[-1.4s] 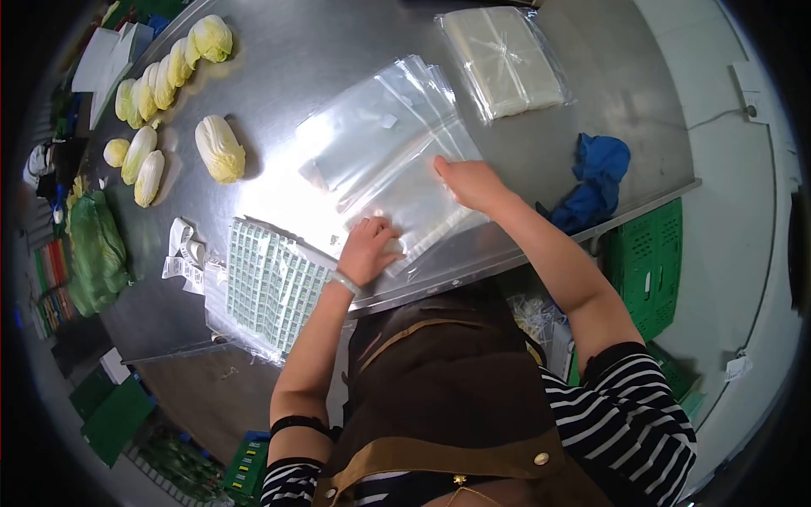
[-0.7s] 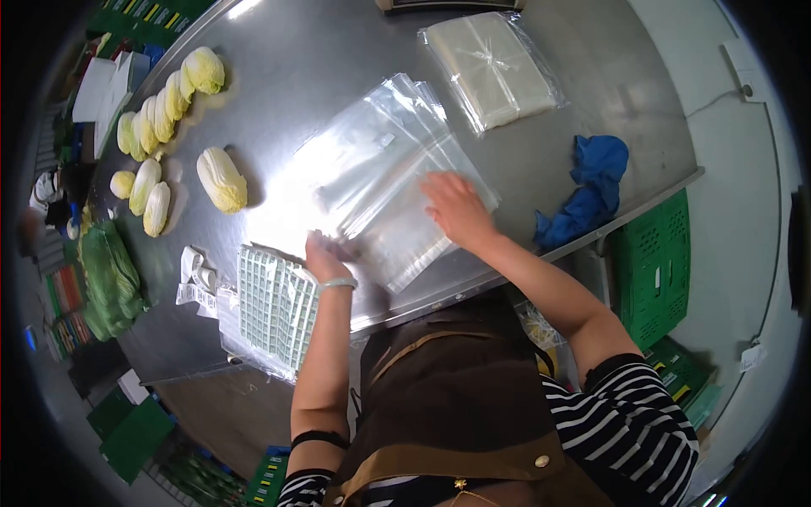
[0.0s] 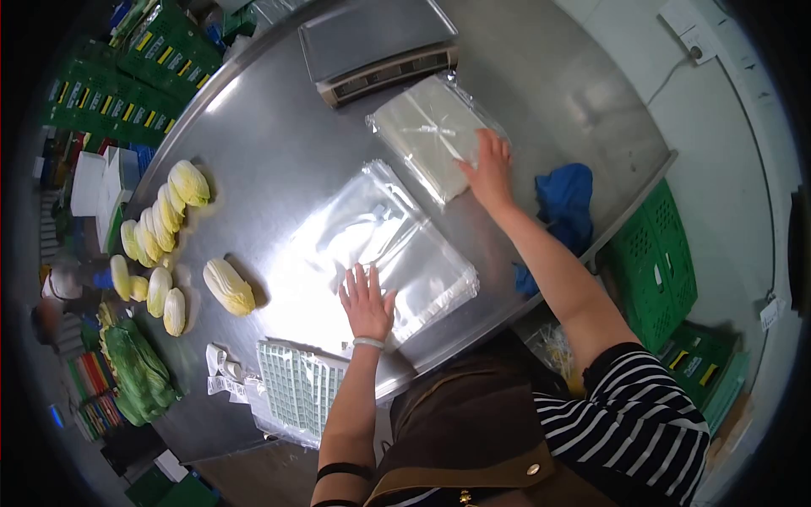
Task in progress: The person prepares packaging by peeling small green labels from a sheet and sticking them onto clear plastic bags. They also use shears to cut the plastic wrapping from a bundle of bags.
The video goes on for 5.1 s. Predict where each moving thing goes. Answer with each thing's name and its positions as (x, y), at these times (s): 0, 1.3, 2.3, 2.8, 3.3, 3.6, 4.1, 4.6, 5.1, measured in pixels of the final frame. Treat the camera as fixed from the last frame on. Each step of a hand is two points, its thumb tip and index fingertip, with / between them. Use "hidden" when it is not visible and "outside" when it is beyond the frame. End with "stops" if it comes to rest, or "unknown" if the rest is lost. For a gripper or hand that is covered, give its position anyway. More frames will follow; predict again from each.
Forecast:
plastic-wrapped bundle of bags: (433, 134) (537, 264) (559, 263) (573, 268) (636, 282) (652, 261) (588, 254) (576, 254) (579, 254)
left hand: (393, 294)/(371, 269) (542, 332)/(552, 293) (526, 332)/(556, 309) (532, 309)/(546, 294) (628, 269)/(626, 288) (640, 279)/(629, 303) (627, 296)/(617, 295) (622, 302)/(611, 300) (625, 303)/(616, 298)
right hand: (465, 158)/(476, 136) (581, 298)/(580, 291) (576, 230)/(580, 212) (616, 228)/(615, 242) (662, 252)/(660, 268) (674, 266)/(670, 280) (601, 303)/(596, 291) (574, 287)/(577, 277) (574, 274)/(577, 267)

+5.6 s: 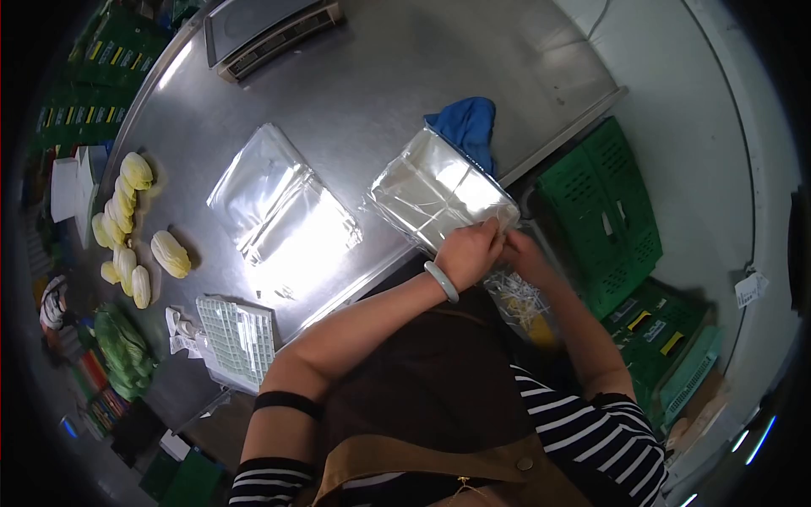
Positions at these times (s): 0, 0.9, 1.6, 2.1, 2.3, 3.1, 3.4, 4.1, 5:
plastic-wrapped bundle of bags: (441, 194) (440, 196) (433, 219) (417, 175) (414, 115) (371, 53) stops
neat stack of clear plastic bags: hidden hidden (436, 279) (400, 279) (461, 268) (280, 205) (183, 307) (252, 301) (338, 223)
left hand: (503, 239)/(493, 234) (498, 265)/(492, 255) (409, 243)/(426, 231) (370, 179)/(390, 174) (372, 121)/(382, 116) (408, 264)/(372, 203) (270, 279)/(261, 254) (269, 302)/(269, 290) (226, 252)/(223, 249)
right hand: (491, 252)/(486, 238) (445, 257)/(445, 234) (460, 265)/(452, 244) (483, 315)/(485, 300) (544, 302)/(541, 284) (419, 204)/(414, 177) (275, 274)/(272, 226) (327, 257)/(327, 239) (409, 195)/(404, 176)

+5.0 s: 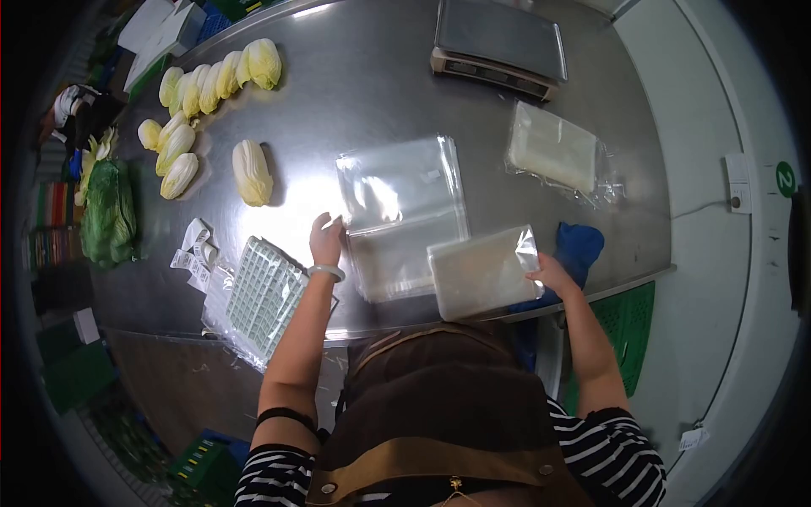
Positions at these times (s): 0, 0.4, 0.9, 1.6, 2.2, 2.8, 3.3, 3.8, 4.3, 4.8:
loose pile of clear plastic bags: (403, 218) (401, 210) (405, 231) (416, 270) (411, 210) (479, 35) (480, 44) stops
neat stack of clear plastic bags: (485, 271) (482, 265) (482, 265) (482, 265) (482, 265) (491, 257) (484, 265) (483, 269) (407, 239) (410, 243)
blue cloth: (574, 253) (574, 253) (574, 253) (574, 253) (574, 253) (574, 253) (574, 253) (574, 253) (560, 264) (558, 273)
left hand: (340, 221)/(331, 214) (354, 202)/(336, 199) (358, 230)/(356, 222) (368, 272)/(378, 266) (349, 213)/(355, 198) (444, 39)/(439, 41) (459, 212)/(454, 209) (460, 275)/(459, 264) (461, 245)/(461, 231) (514, 296)/(502, 283)
right hand: (524, 275)/(524, 256) (444, 188)/(462, 178) (457, 215)/(453, 205) (432, 242)/(432, 227) (452, 203)/(454, 196) (518, 252)/(517, 242) (494, 291)/(490, 279) (499, 303)/(501, 287) (530, 288)/(540, 286) (561, 302)/(567, 301)

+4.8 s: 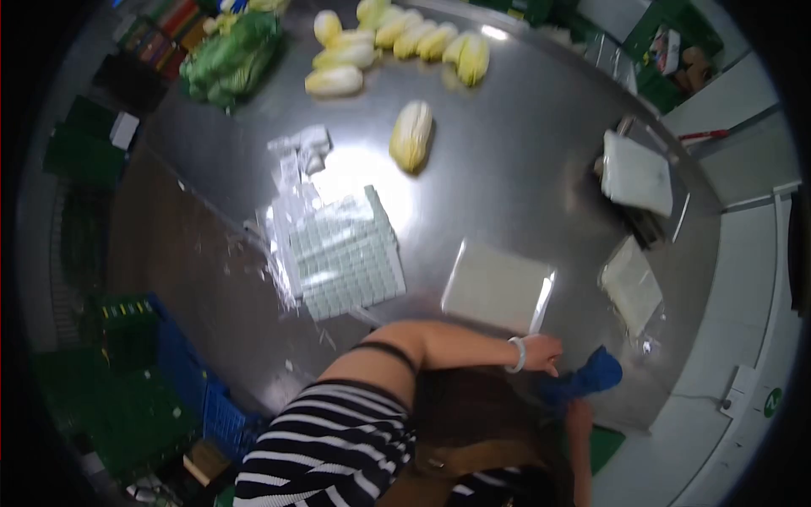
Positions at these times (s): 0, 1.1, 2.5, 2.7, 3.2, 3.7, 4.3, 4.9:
sheet of small green labels: (346, 256) (361, 271) (452, 336) (459, 338) (471, 359) (481, 343) (471, 372) (468, 361)
left hand: (552, 376)/(548, 362) (373, 224)/(378, 217) (441, 305)/(443, 287) (439, 307)/(435, 293) (475, 342)/(477, 335) (476, 342)/(476, 336) (471, 344)/(475, 332) (464, 326)/(462, 316)
right hand: (567, 405)/(571, 407) (641, 375)/(656, 371) (483, 353)/(500, 336) (496, 358)/(504, 354) (504, 374)/(515, 363) (494, 355)/(509, 350) (492, 360)/(506, 355) (484, 351)/(494, 345)

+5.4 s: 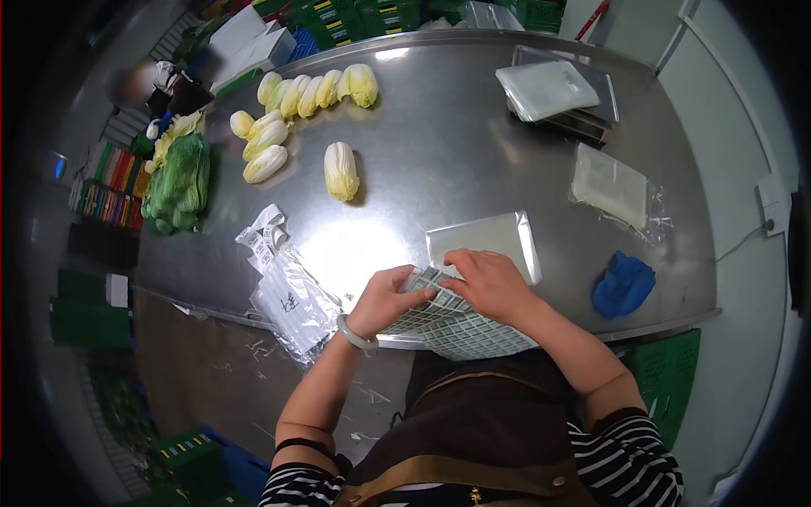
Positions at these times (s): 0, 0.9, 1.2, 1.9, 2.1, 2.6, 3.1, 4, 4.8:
sheet of small green labels: (456, 321) (404, 329) (358, 307) (334, 285) stops
small strip of green labels: hidden hidden (477, 303) (533, 260) (536, 254) (532, 239) (514, 246) (505, 249) (493, 250)
single clear plastic bag: hidden hidden hidden (484, 247) (477, 224) (472, 184) stops
left hand: (432, 293)/(431, 288) (404, 271)/(414, 280) (336, 241)/(333, 248) (452, 270)/(449, 265) (418, 220)/(421, 222) (444, 246)/(444, 250) (462, 273)/(457, 265) (499, 252)/(499, 254) (486, 246)/(492, 245)
right hand: (446, 284)/(452, 262) (435, 293)/(430, 289) (466, 287)/(469, 287) (527, 244)/(534, 244) (526, 238)/(531, 241) (527, 220)/(531, 227) (515, 243)/(518, 234) (500, 233)/(503, 228) (518, 244)/(512, 238)

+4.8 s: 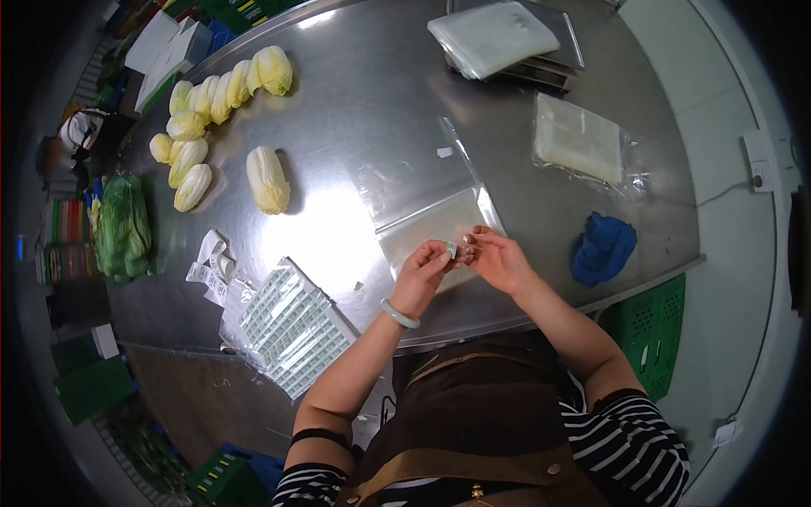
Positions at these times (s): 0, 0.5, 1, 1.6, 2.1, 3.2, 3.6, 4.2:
sheet of small green labels: (294, 327) (294, 327) (294, 327) (294, 327) (294, 327) (294, 327) (287, 342) (324, 359)
small strip of green labels: (452, 251) (426, 250) (442, 265) (486, 222) (475, 220) hidden hidden hidden
single clear plastic bag: hidden (441, 238) (441, 238) (442, 236) (421, 203) (409, 172) stops
left hand: (444, 253)/(450, 249) (423, 254)/(426, 254) (439, 270)/(438, 270) (406, 252)/(406, 254) (362, 217)/(364, 218) (327, 208)/(329, 205) (305, 299)/(308, 289) (330, 308)/(323, 299)
right hand: (481, 236)/(473, 229) (475, 236)/(480, 234) (447, 261)/(454, 255) (497, 220)/(499, 221) (481, 219)/(484, 218) (481, 225)/(490, 211) (373, 332)/(372, 306) (379, 309)/(391, 300)

